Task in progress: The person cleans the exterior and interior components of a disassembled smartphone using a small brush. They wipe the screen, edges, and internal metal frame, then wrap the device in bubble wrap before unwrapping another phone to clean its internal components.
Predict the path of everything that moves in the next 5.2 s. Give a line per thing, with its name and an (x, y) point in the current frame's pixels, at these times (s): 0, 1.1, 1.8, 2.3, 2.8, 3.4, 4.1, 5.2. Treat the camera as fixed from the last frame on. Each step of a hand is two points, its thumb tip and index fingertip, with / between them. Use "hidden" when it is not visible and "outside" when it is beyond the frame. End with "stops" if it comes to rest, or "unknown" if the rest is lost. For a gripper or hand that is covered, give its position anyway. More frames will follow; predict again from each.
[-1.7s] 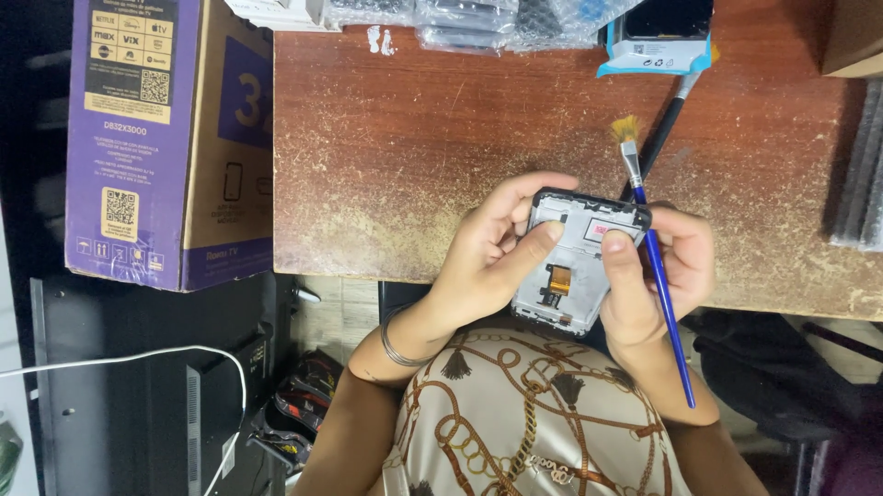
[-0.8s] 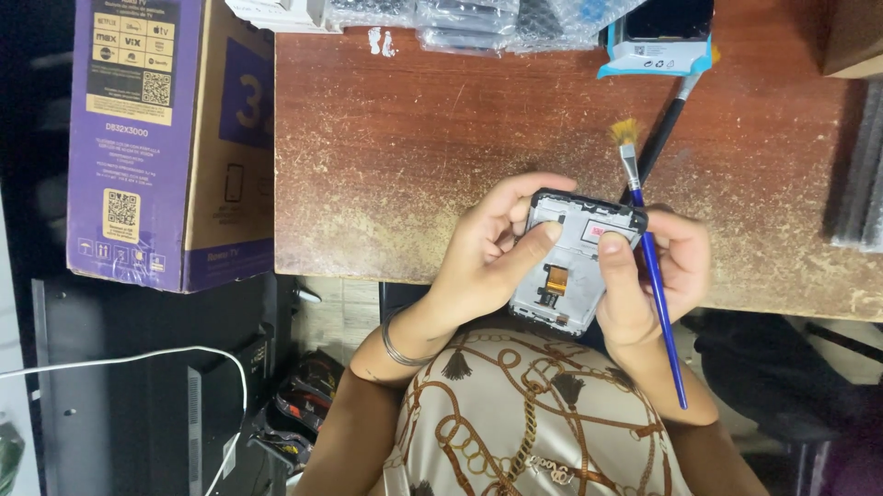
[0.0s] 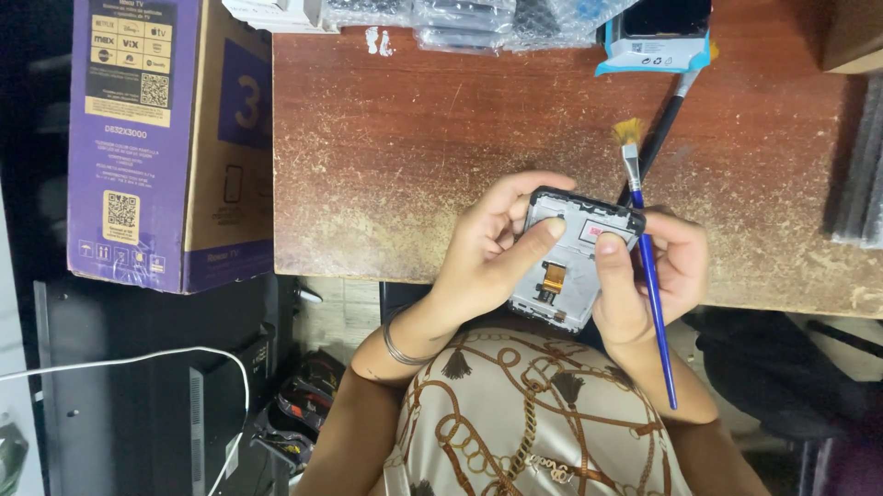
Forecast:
disassembled smartphone screen assembly: (570, 260) (575, 264) (602, 257) (603, 256) (595, 254) (596, 249) (608, 249) (633, 244)
blue-handled paintbrush: (650, 267) (658, 267) (688, 266) (693, 259) (681, 263) (677, 262) (695, 255) (723, 260)
left hand: (554, 226)/(563, 180) (558, 222)/(565, 178) (598, 211)/(616, 160) (609, 223)/(617, 163) (596, 209)/(612, 163) (582, 206)/(601, 166) (588, 223)/(607, 152) (598, 222)/(614, 222)
right hand: (608, 239)/(637, 220) (615, 233)/(638, 216) (650, 220)/(678, 200) (655, 216)/(677, 201) (643, 221)/(666, 206) (639, 223)/(666, 210) (657, 215)/(679, 198) (683, 229)/(715, 209)

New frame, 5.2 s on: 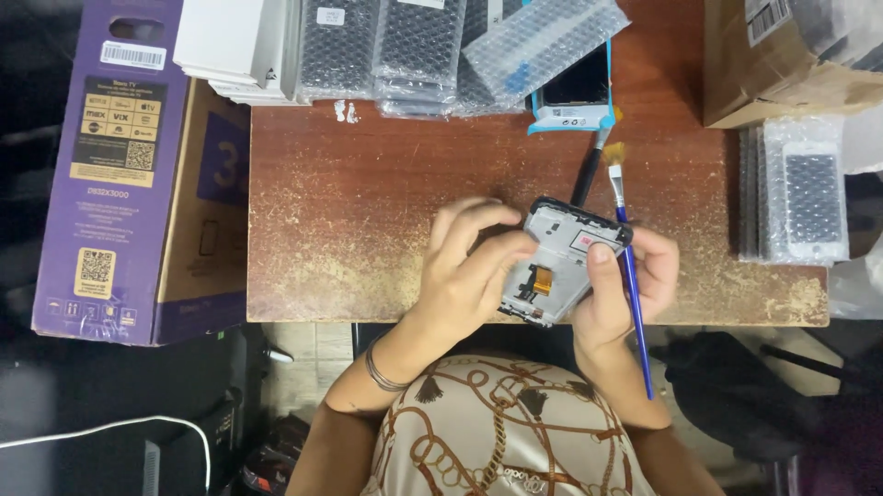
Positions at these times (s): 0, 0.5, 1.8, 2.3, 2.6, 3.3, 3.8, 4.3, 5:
disassembled smartphone screen assembly: (557, 263) (544, 270) (544, 276) (543, 276) (545, 281) (520, 252) stops
blue-handled paintbrush: (632, 273) (623, 272) (608, 287) (610, 285) (621, 270) (612, 326) (629, 313) (633, 316) (653, 300)
left hand: (524, 245)/(535, 244) (445, 275)/(412, 277) (530, 248)/(535, 220) (523, 248)/(534, 217) (550, 270)/(568, 232) (537, 247)/(537, 197) (532, 247)/(526, 189) (544, 276)/(521, 190) (539, 293)/(526, 197)
right hand: (597, 250)/(621, 233) (593, 245)/(609, 230) (576, 263)/(593, 250) (580, 260)/(597, 247) (594, 244)/(602, 229) (563, 289)/(551, 281) (574, 277)/(561, 278) (570, 281)/(548, 285) (609, 257)/(595, 246)

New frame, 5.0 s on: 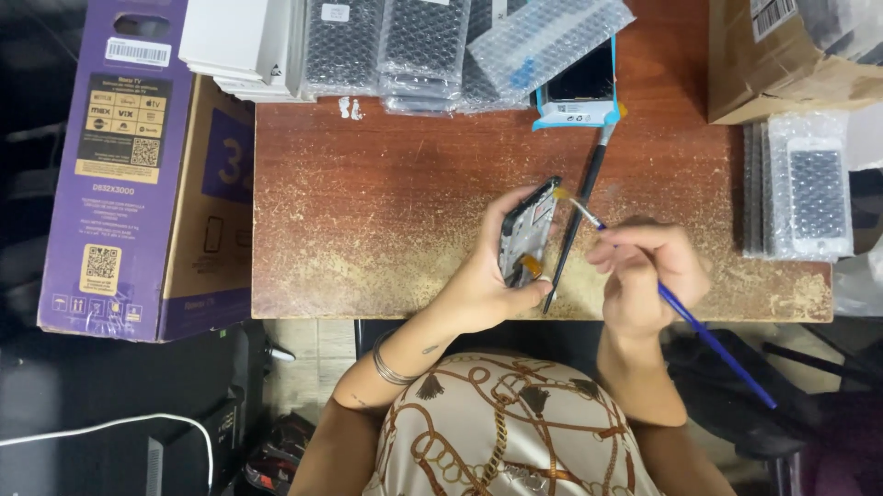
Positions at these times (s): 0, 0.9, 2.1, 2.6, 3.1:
disassembled smartphone screen assembly: (526, 241) (512, 245) (493, 209) (517, 200) (514, 228)
blue-handled paintbrush: (662, 292) (635, 328) (566, 264) (574, 267) (603, 327)
left hand: (546, 287)/(533, 191) (520, 229)/(534, 200) (445, 188)/(488, 153) (478, 210)/(494, 172) (467, 195)/(546, 214)
right hand: (617, 250)/(604, 240) (591, 285)/(567, 284) (510, 286)/(553, 220) (539, 254)/(541, 224) (539, 315)/(524, 310)

